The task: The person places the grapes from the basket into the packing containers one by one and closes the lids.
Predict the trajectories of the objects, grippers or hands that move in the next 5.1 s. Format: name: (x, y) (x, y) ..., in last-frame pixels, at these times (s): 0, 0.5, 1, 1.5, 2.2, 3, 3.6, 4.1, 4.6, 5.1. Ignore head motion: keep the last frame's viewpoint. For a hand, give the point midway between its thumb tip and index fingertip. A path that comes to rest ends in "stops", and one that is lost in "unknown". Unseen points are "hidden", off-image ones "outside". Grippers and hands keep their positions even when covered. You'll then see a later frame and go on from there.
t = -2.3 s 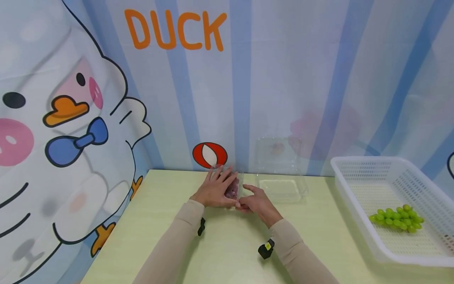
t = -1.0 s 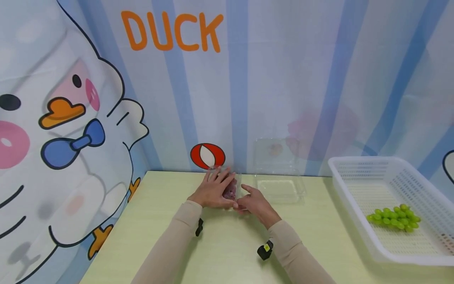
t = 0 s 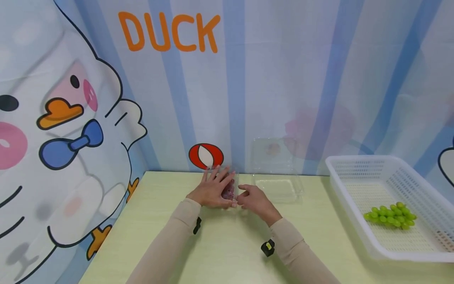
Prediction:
right hand: (236, 188) (239, 182) (243, 177) (252, 174) (259, 174) (261, 175) (265, 175) (280, 172) (308, 170) (328, 173)

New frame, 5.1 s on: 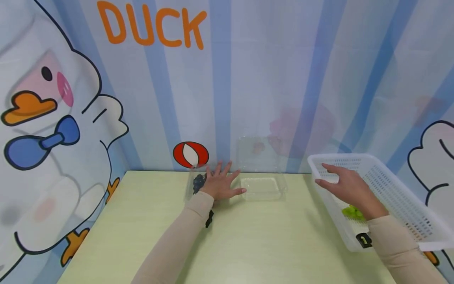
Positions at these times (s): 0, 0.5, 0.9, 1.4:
right hand: (310, 171) (326, 175) (337, 182) (346, 189)

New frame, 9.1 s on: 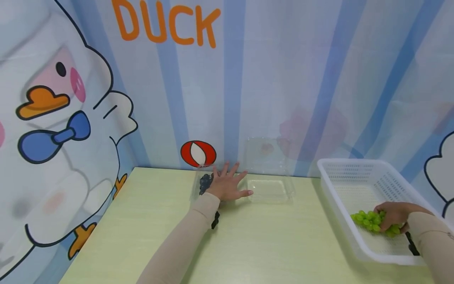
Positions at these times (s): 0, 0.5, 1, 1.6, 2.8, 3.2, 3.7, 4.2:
bunch of green grapes: hidden (375, 222) (370, 211) (365, 205) (357, 188) (355, 181) (348, 173) (340, 171)

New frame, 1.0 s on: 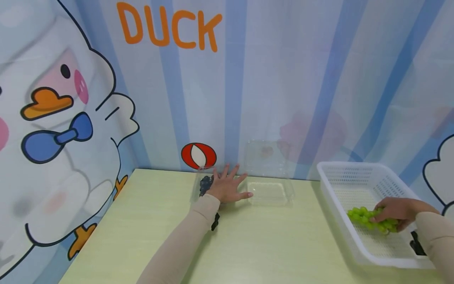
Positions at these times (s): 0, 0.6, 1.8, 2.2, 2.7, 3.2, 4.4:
bunch of green grapes: (372, 219) (366, 212) (358, 195) (356, 188) (350, 179) (341, 177) (309, 172)
right hand: (360, 209) (354, 201) (349, 187) (348, 179) (342, 173) (334, 170) (303, 166)

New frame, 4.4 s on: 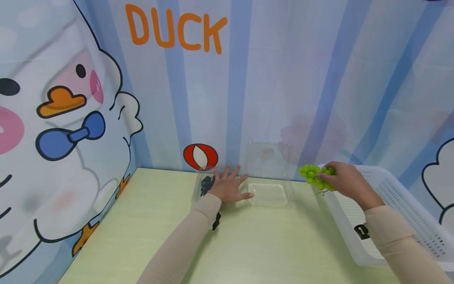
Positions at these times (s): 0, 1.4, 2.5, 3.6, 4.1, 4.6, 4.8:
bunch of green grapes: (318, 177) (301, 182) (291, 187) (279, 191) (276, 192) stops
right hand: (312, 171) (296, 176) (288, 179) (276, 183) (274, 184) stops

